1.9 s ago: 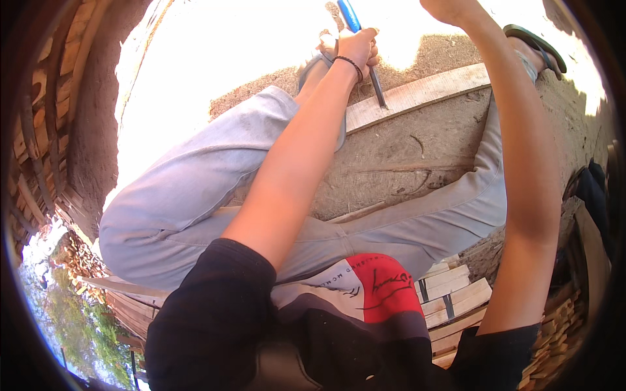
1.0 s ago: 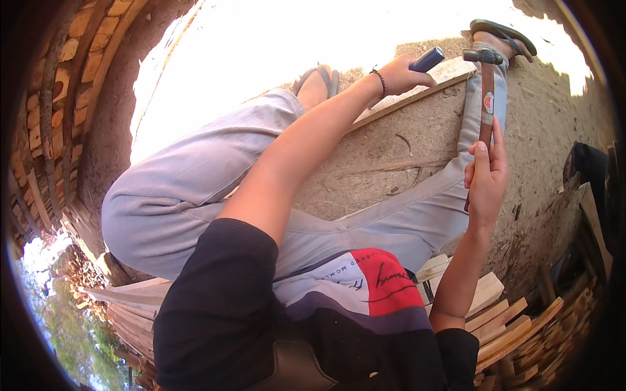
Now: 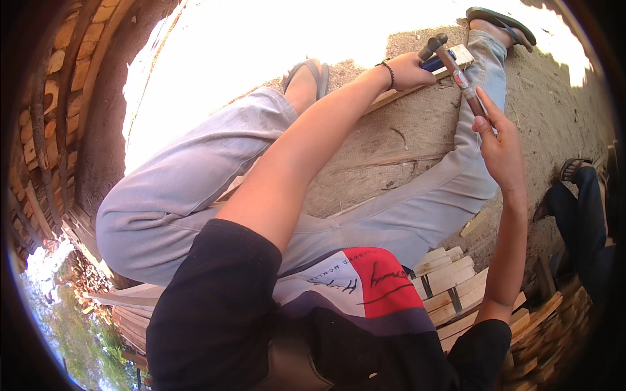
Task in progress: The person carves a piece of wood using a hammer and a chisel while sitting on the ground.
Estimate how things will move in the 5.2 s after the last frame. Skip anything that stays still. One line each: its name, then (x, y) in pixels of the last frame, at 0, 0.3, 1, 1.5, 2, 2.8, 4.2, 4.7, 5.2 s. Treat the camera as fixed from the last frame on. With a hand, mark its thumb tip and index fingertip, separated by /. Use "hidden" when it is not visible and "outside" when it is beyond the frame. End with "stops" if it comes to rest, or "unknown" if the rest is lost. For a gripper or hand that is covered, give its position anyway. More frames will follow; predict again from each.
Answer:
blue-handled chisel: (411, 71) (408, 71) (408, 72) (405, 74) (405, 74) (404, 74) (337, 52) stops
wooden-handled hammer: (471, 98) (506, 92) (502, 101) (478, 102) (463, 115) (516, 114) (436, 40) outside outside
left hand: (431, 79)/(422, 78) (430, 82)/(420, 80) (425, 84)/(414, 81) (423, 85)/(412, 83) (421, 85)/(408, 84) (425, 84)/(409, 83) (340, 21)/(339, 33) (331, 28)/(329, 38) (338, 27)/(340, 40)
right hand: (490, 107)/(491, 80) (494, 115)/(497, 93) (493, 115)/(495, 95) (484, 116)/(487, 98) (475, 121)/(476, 104) (509, 119)/(511, 107) (446, 59)/(442, 36) outside outside

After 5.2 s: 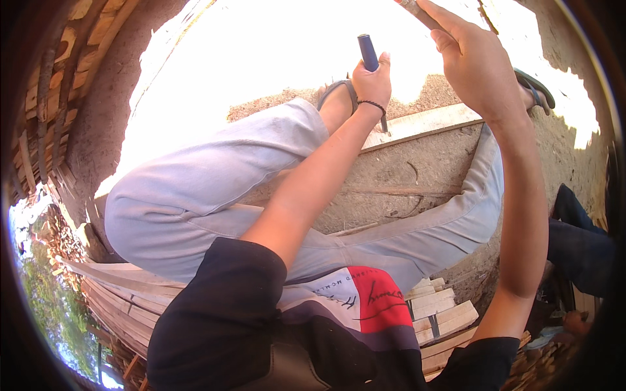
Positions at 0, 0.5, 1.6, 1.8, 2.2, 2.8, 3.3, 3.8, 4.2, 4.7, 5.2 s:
blue-handled chisel: (375, 83) (374, 82) (388, 69) (408, 88) (429, 107) (431, 115) stops
wooden-handled hammer: (430, 21) (418, 25) (481, 124) (472, 144) (484, 149) (497, 154) (516, 160) (511, 155) (512, 161) (503, 155) (484, 152)
left hand: (384, 55)/(383, 68) (384, 55)/(382, 67) (409, 44)/(389, 61) (443, 84)/(418, 89) (458, 121)/(436, 118) (455, 130)/(441, 126) (451, 136)/(440, 129) (449, 133)/(439, 127) (449, 132)/(438, 125) (446, 130)/(435, 125) (443, 128)/(432, 125)
right hand: (438, 38)/(423, 10) (445, 40)/(428, 29) (485, 137)/(485, 113) (473, 158)/(475, 139) (481, 162)/(485, 145) (494, 167)/(499, 149) (504, 170)/(512, 152) (502, 169)/(508, 150) (500, 172)/(506, 155) (493, 167)/(501, 151) (489, 165)/(497, 149)

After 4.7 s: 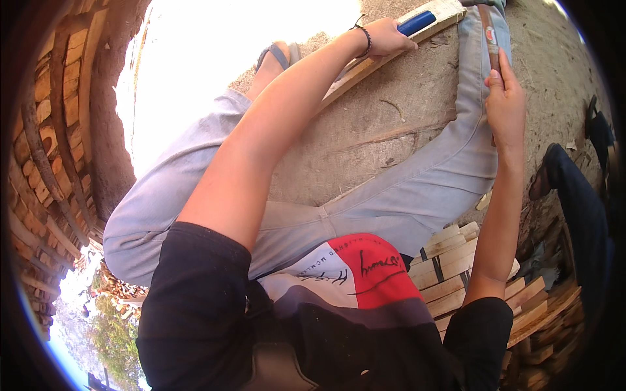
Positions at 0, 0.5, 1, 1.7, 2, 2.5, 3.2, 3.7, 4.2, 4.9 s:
blue-handled chisel: (388, 38) (385, 38) (379, 38) (376, 39) (250, 43) (269, 78) (283, 77) (291, 74) (290, 74) (281, 83)
wooden-handled hammer: (494, 56) (467, 58) (474, 57) (564, 98) (508, 83) (503, 62) (319, 39) (243, 79) (236, 86) (371, 6)
left hand: (413, 48)/(397, 48) (409, 48)/(393, 49) (407, 46)/(390, 49) (404, 47)/(388, 44) (238, 14)/(240, 37) (251, 58)/(257, 64) (273, 53)/(286, 59) (283, 49)/(292, 57) (287, 47)/(290, 55) (272, 60)/(276, 73)
right hand: (485, 74)/(489, 51) (479, 72)/(483, 50) (495, 68)/(496, 46) (561, 98)/(562, 83) (503, 98)/(509, 80) (496, 87)/(505, 59) (338, 65)/(287, 21) (289, 88)/(200, 84) (287, 99)/(201, 97) (380, 54)/outside

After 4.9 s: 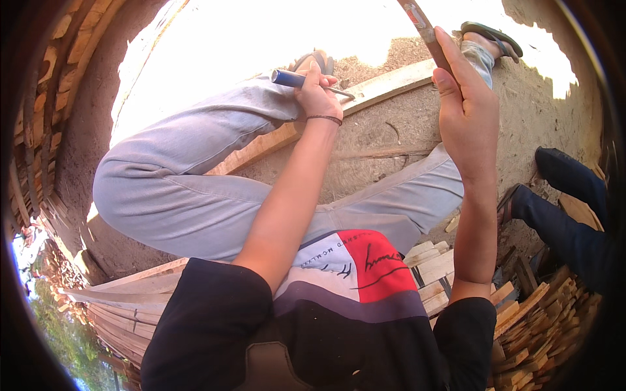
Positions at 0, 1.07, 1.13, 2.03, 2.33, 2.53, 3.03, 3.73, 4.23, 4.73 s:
blue-handled chisel: (313, 84) (314, 40) (312, 40) outside outside outside (310, 5) (309, 6) (330, 21) (386, 14)
wooden-handled hammer: (433, 47) (382, 120) (375, 119) (373, 144) (373, 144) (373, 144) (373, 144) (373, 144) (375, 145) (469, 104)
left hand: (313, 62)/(313, 74) (330, 23)/(319, 36) (326, 21)/(316, 35) outside outside outside/(308, 7) (361, 3)/(327, 13) (351, 6)/(324, 20) (369, 0)/(353, 13) outside/(408, 11)
right hand: (437, 75)/(435, 37) (392, 135)/(393, 115) (382, 139)/(383, 118) (381, 96)/(370, 84) (388, 95)/(378, 84) (380, 89)/(373, 79) (361, 100)/(368, 94) (356, 97)/(361, 95) (367, 140)/(368, 135) (460, 90)/(455, 89)

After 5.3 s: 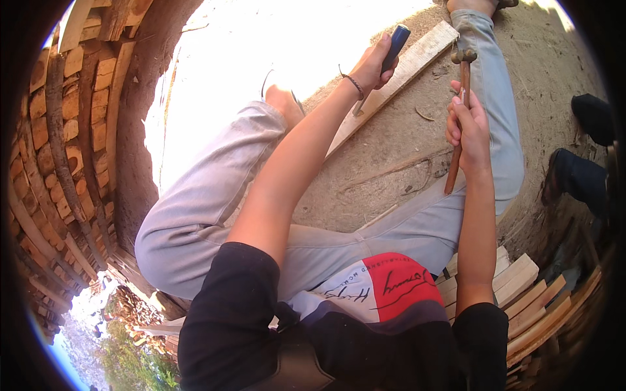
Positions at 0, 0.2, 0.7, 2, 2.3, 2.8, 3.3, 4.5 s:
blue-handled chisel: (381, 68) (382, 67) (398, 74) (399, 79) (400, 80) (387, 70) (285, 106) (328, 89)
wooden-handled hammer: (464, 108) (459, 108) (461, 109) (490, 83) (479, 84) (505, 101) (472, 122) (409, 68)
left hand: (385, 33)/(390, 69) (390, 32)/(391, 68) (417, 55)/(406, 81) (424, 60)/(410, 80) (425, 60)/(411, 81) (401, 41)/(392, 65) (241, 90)/(272, 89) (302, 72)/(311, 71)
right hand: (453, 99)/(449, 86) (449, 100)/(446, 87) (460, 100)/(453, 86) (478, 70)/(473, 57) (476, 69)/(473, 53) (501, 87)/(496, 72) (470, 109)/(463, 84) (408, 68)/(404, 49)

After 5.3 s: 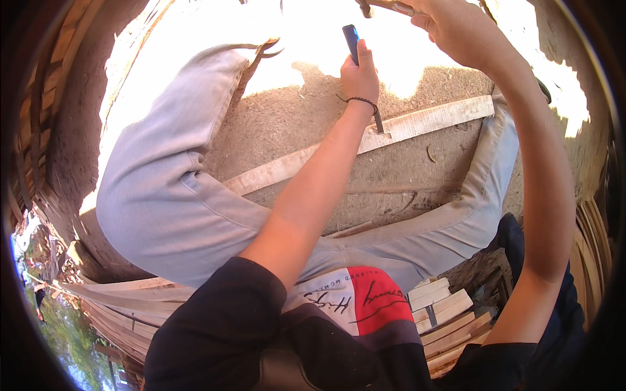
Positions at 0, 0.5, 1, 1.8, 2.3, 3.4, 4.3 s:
blue-handled chisel: (366, 78) (376, 78) (372, 76) (368, 77) (366, 75) (347, 83) (424, 105)
wooden-handled hammer: (416, 13) hidden hidden hidden hidden (445, 87) (474, 187)
left hand: (362, 41)/(373, 63) (374, 42)/(379, 64) (369, 41)/(379, 65) (362, 45)/(374, 63) (362, 52)/(360, 69) (313, 45)/(341, 64) (457, 104)/(431, 109)
right hand: (422, 12)/outside outside outside (405, 7)/(405, 8) (388, 7)/(387, 8) (446, 90)/(444, 70) (469, 193)/(481, 170)

